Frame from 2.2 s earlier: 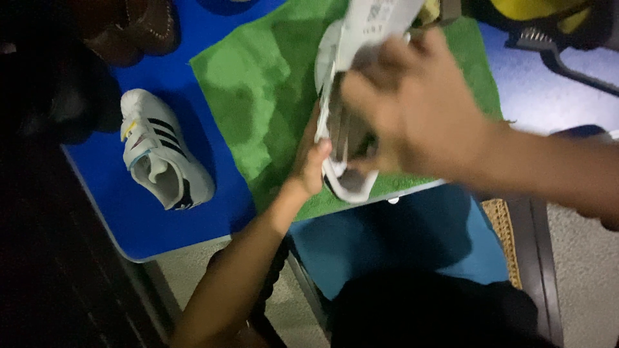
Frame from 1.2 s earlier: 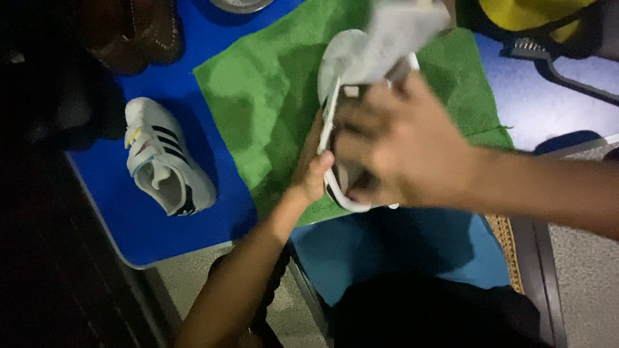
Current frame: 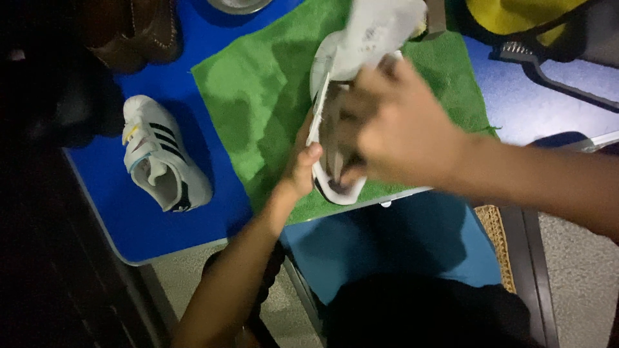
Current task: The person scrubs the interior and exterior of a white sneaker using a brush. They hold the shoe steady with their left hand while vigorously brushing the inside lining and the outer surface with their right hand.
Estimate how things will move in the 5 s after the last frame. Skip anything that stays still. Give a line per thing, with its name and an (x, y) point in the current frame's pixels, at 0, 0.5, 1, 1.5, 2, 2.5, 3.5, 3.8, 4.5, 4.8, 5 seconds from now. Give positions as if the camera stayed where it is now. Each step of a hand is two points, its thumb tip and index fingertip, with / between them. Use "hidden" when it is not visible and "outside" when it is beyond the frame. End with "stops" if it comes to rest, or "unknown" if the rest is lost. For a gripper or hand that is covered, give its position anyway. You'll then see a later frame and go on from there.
white sneaker with black stripes: (350, 114) (350, 114) (349, 115) (353, 121) (356, 128) (357, 130) (337, 163) (346, 161) (344, 160) (351, 163) (346, 164)
wooden scrub brush: (339, 140) (338, 144) (338, 135) (331, 151) (334, 170) (332, 151) (325, 144) (331, 131) (340, 149) (343, 138) (341, 157)
left hand: (318, 148)/(324, 102) (315, 147)/(321, 108) (313, 143)/(329, 124) (313, 133)/(337, 129) (316, 140)/(335, 127) (316, 135)/(338, 132) (255, 144)/(295, 99) (267, 131)/(314, 96) (274, 129)/(311, 103) (274, 131)/(311, 100) (276, 127)/(317, 103)
right hand: (344, 189)/(351, 131) (338, 190)/(349, 128) (332, 176)/(333, 108) (341, 133)/(327, 126) (350, 167)/(355, 174) (365, 145)/(361, 155) (317, 165)/(348, 145) (320, 150)/(355, 130) (334, 174)/(355, 159) (332, 165)/(354, 143) (338, 182)/(362, 170)

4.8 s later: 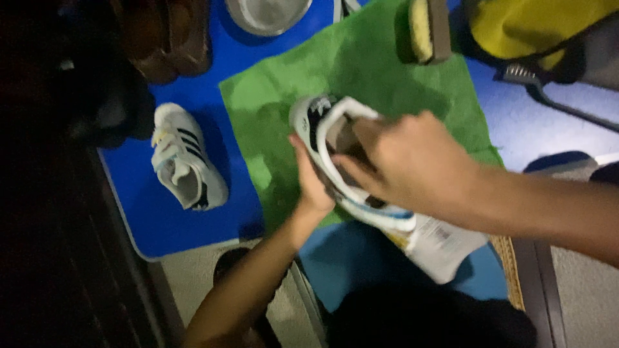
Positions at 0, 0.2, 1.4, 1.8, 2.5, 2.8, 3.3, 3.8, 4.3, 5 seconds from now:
white sneaker with black stripes: (360, 172) (355, 172) (354, 171) (347, 173) (350, 171) (351, 177) (349, 176) (347, 174) (348, 172) (355, 182)
wooden scrub brush: (352, 147) (350, 165) (353, 158) (344, 159) (346, 154) (346, 156) (343, 150) (338, 148) (334, 147) (346, 153)
left hand: (290, 139)/(324, 112) (292, 136)/(330, 115) (317, 145)/(318, 102) (306, 138)/(319, 105) (301, 133)/(317, 104) (300, 134)/(319, 105) (296, 134)/(318, 104) (288, 132)/(310, 105) (295, 136)/(309, 107) (306, 139)/(322, 113)
right hand: (341, 171)/(362, 152) (346, 187)/(369, 177) (358, 173)/(339, 123) (342, 185)/(329, 141) (351, 194)/(329, 165) (355, 195)/(332, 164) (349, 180)/(328, 157) (351, 179)/(328, 166) (352, 179)/(323, 155) (353, 183)/(330, 163)

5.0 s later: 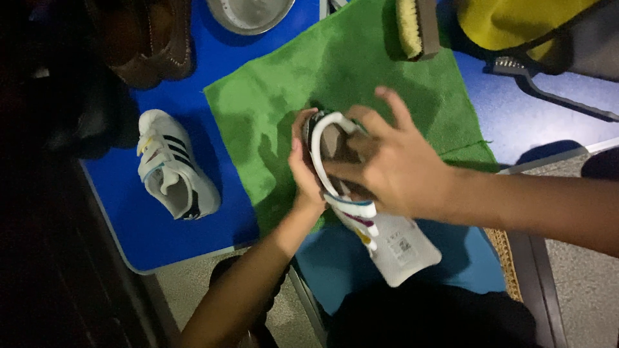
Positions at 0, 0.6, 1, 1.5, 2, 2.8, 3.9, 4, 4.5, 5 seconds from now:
wooden scrub brush: (339, 155) (341, 162) (345, 154) (347, 157) (338, 159) (342, 163) (340, 168) (341, 163) (340, 161) (339, 152)
left hand: (298, 142)/(313, 114) (294, 140)/(315, 114) (294, 139)/(315, 112) (292, 139)/(320, 114) (284, 132)/(316, 109) (281, 132)/(315, 110) (284, 126)/(315, 109) (287, 126)/(316, 111) (283, 125)/(315, 109) (273, 125)/(309, 101)
right hand: (348, 185)/(323, 166) (348, 208)/(332, 177) (358, 180)/(330, 158) (348, 197)/(350, 172) (364, 195)/(324, 162) (349, 191)/(323, 147) (354, 204)/(338, 162) (355, 195)/(339, 160) (350, 186)/(340, 176) (353, 179)/(321, 167)

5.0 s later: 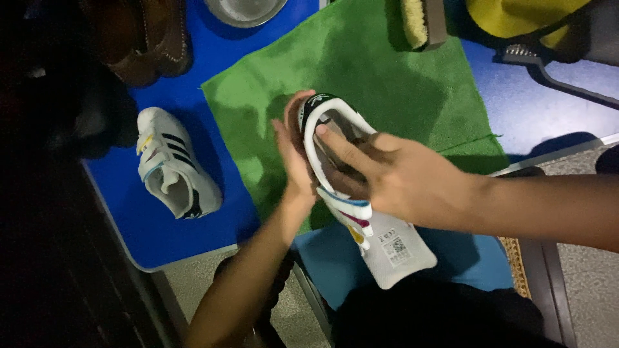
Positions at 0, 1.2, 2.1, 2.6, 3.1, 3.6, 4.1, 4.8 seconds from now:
white sneaker with black stripes: (346, 174) (352, 186) (348, 178) (342, 173) (339, 165) (340, 164) (341, 166) (337, 171)
wooden scrub brush: (340, 151) (342, 173) (340, 152) (335, 143) (330, 153) (330, 160) (327, 143) (327, 147)
left hand: (272, 123)/(309, 97) (290, 122)/(317, 108) (285, 124)/(312, 106) (279, 112)/(313, 99) (275, 111)/(307, 92) (270, 105)/(301, 89) (270, 108)/(305, 92) (272, 116)/(306, 96)
right hand: (356, 178)/(321, 167) (356, 237)/(330, 191) (356, 188)/(333, 180) (355, 190)/(357, 183) (349, 200)/(348, 192) (344, 200)/(340, 199) (332, 176)/(330, 175) (333, 180)/(331, 181)

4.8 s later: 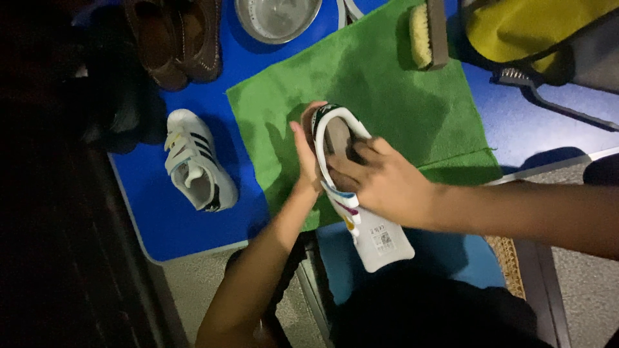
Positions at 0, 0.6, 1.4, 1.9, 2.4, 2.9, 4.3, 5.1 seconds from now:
wooden scrub brush: (341, 149) (342, 148) (339, 148) (339, 157) (340, 149) (338, 152) (347, 166) (353, 167)
left hand: (291, 121)/(323, 105) (292, 121)/(321, 104) (290, 124)/(319, 106) (287, 123)/(315, 106) (290, 118)/(319, 103) (283, 116)/(316, 95) (291, 127)/(315, 111) (291, 121)/(323, 109)
right hand: (345, 178)/(344, 179) (347, 175)/(347, 178) (348, 165)/(329, 143) (348, 191)/(329, 170) (349, 161)/(339, 159) (350, 187)/(339, 179) (355, 198)/(354, 202) (360, 203)/(369, 212)

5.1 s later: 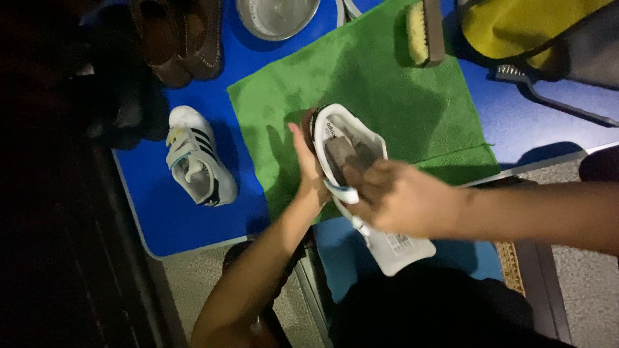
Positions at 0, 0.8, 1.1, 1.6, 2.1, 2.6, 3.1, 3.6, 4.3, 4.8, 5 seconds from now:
white sneaker with black stripes: (353, 174) (340, 175) (340, 170) (345, 173) (345, 172) (342, 174) (338, 166) (341, 169) (365, 151) (363, 149) (368, 153)
wooden scrub brush: (345, 161) (337, 146) (333, 168) (342, 166) (336, 161) (338, 164) (331, 148) (329, 148) (375, 142) (379, 143) (380, 139)
left hand: (287, 121)/(319, 110) (278, 125)/(315, 102) (281, 124)/(317, 105) (286, 126)/(322, 105) (292, 127)/(319, 108) (291, 128)/(320, 106) (277, 122)/(306, 94) (286, 129)/(328, 120) (332, 109)/(355, 108) (332, 97)/(349, 124) (328, 115)/(356, 131)
right hand: (353, 197)/(362, 205) (355, 166)/(363, 153) (351, 205)/(329, 184) (361, 208)/(332, 164) (354, 193)/(336, 164) (341, 198)/(341, 173) (337, 174)/(335, 161) (331, 195)/(348, 154) (371, 163)/(374, 145) (366, 184)/(378, 140) (366, 145)/(370, 130)

